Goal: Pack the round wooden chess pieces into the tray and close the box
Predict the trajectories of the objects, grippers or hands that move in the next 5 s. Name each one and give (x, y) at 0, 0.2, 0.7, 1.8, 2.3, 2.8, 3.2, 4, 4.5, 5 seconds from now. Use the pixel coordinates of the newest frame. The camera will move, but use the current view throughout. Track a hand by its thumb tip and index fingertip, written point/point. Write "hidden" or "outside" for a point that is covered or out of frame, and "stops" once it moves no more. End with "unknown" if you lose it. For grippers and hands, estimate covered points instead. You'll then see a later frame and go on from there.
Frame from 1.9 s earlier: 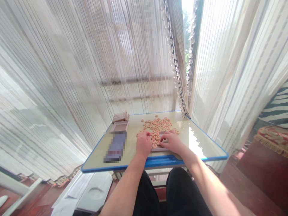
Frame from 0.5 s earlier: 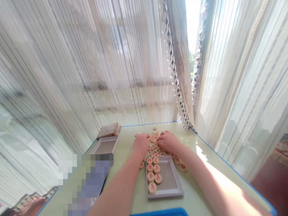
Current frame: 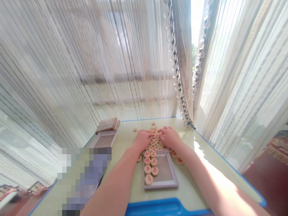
round wooden chess piece with red character: hidden hidden (173, 122) (155, 133) (157, 139) (157, 167) (157, 169) (156, 170) (155, 171) (155, 168)
left hand: (151, 136)/(155, 136) (153, 135)/(154, 135) (152, 136)/(152, 135) (156, 134)/(156, 132) (144, 126)/(146, 126) (144, 152)/(147, 149) (148, 153)/(150, 153) (148, 156)/(150, 156) stops
right hand: (160, 134)/(158, 132) (162, 132)/(159, 131) (173, 122)/(171, 120) (156, 136)/(154, 133) (157, 141)/(158, 140) (158, 168)/(159, 165) (157, 174)/(158, 169) (155, 175)/(155, 170) (156, 174)/(156, 170) (160, 177)/(157, 161)

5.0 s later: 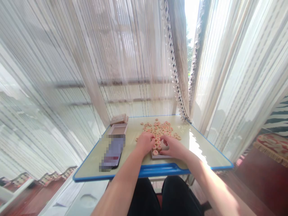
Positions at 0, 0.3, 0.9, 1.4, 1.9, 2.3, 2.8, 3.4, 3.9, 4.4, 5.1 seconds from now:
left hand: (153, 139)/(155, 140) (154, 139)/(156, 141) (154, 139)/(155, 141) (153, 138)/(154, 139) (149, 137)/(153, 139) (149, 137)/(153, 139) (148, 137)/(152, 139) (149, 137)/(153, 139) (148, 137)/(153, 137) (150, 131)/(154, 130) (164, 122)/(164, 124)
right hand: (162, 152)/(160, 143) (162, 151)/(161, 144) (162, 151)/(161, 144) (160, 149)/(161, 144) (161, 148)/(161, 144) (161, 147)/(161, 143) (161, 147)/(161, 143) (161, 147)/(161, 143) (161, 147)/(161, 143) (170, 126)/(168, 126) (172, 127)/(171, 126)

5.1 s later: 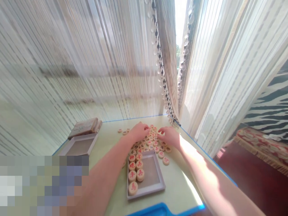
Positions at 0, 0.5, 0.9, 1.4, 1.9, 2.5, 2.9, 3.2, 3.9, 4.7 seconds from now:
round wooden chess piece with red character: hidden hidden (154, 130) (156, 130) (157, 129) (156, 131) (154, 132) (154, 139) (153, 175) (150, 184)
left hand: (149, 130)/(150, 132) (152, 131)/(154, 132) (152, 130)/(154, 130) (155, 132)/(157, 132) (155, 132)/(156, 130) (156, 133)/(156, 134) (152, 136)/(153, 134) (141, 140)/(144, 138) (132, 149)/(138, 148) (128, 154)/(132, 150)
right hand: (159, 136)/(158, 133) (159, 137)/(159, 136) (158, 135)/(157, 133) (157, 132)/(156, 129) (159, 130)/(158, 128) (158, 132)/(157, 131) (156, 133)/(155, 131) (153, 142)/(152, 138) (153, 179)/(151, 173) (154, 186)/(152, 182)

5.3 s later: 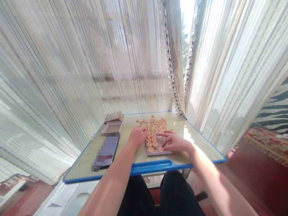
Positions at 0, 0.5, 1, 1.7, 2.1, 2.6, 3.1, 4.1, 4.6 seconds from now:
round wooden chess piece with red character: (161, 149) (159, 150) (157, 151) stops
left hand: (145, 131)/(147, 132) (145, 130)/(147, 133) (146, 130)/(146, 134) (146, 130)/(146, 135) (147, 131)/(146, 136) (147, 131)/(146, 137) (147, 131)/(148, 134) (162, 123)/(164, 123) (161, 123)/(163, 124)
right hand: (163, 151)/(161, 150) (163, 152)/(160, 151) (159, 151)/(158, 148) (158, 150)/(159, 149) (159, 150)/(160, 149) (159, 146)/(160, 147) (160, 139)/(161, 143) (165, 125)/(163, 125) (165, 126)/(164, 124)

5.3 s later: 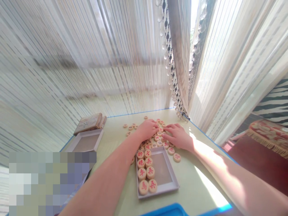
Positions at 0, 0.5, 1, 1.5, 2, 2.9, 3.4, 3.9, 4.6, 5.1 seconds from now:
round wooden chess piece with red character: hidden hidden (161, 126) (165, 126) (165, 126) (165, 123) (166, 123) (164, 141) (155, 184) (154, 186)
left hand: (159, 130)/(159, 131) (160, 130)/(161, 131) (163, 127)/(160, 128) (165, 125)/(164, 124) (161, 126)/(165, 124) (165, 126)/(166, 122) (165, 127)/(167, 122) (152, 130)/(151, 125) (140, 153)/(140, 149) (139, 152)/(139, 149)
right hand: (162, 135)/(162, 130) (163, 134)/(161, 129) (166, 131)/(161, 124) (166, 130)/(165, 125) (166, 128)/(166, 125) (166, 127)/(166, 124) (167, 126)/(166, 124) (165, 144)/(166, 141) (158, 188)/(158, 184) (156, 194)/(155, 184)

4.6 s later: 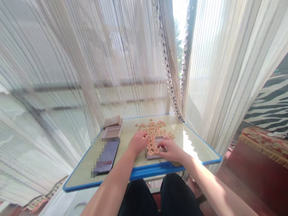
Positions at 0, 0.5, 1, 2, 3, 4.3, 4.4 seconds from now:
left hand: (148, 136)/(147, 135) (147, 136)/(147, 136) (147, 136)/(147, 138) (147, 136)/(148, 139) (147, 136)/(147, 139) (136, 139)/(140, 134) (135, 139)/(140, 135)
right hand: (158, 152)/(158, 151) (157, 154)/(157, 152) (157, 155)/(156, 152) (157, 152)/(157, 152) (160, 152)/(160, 156) (166, 142)/(162, 142) (165, 143)/(161, 143)

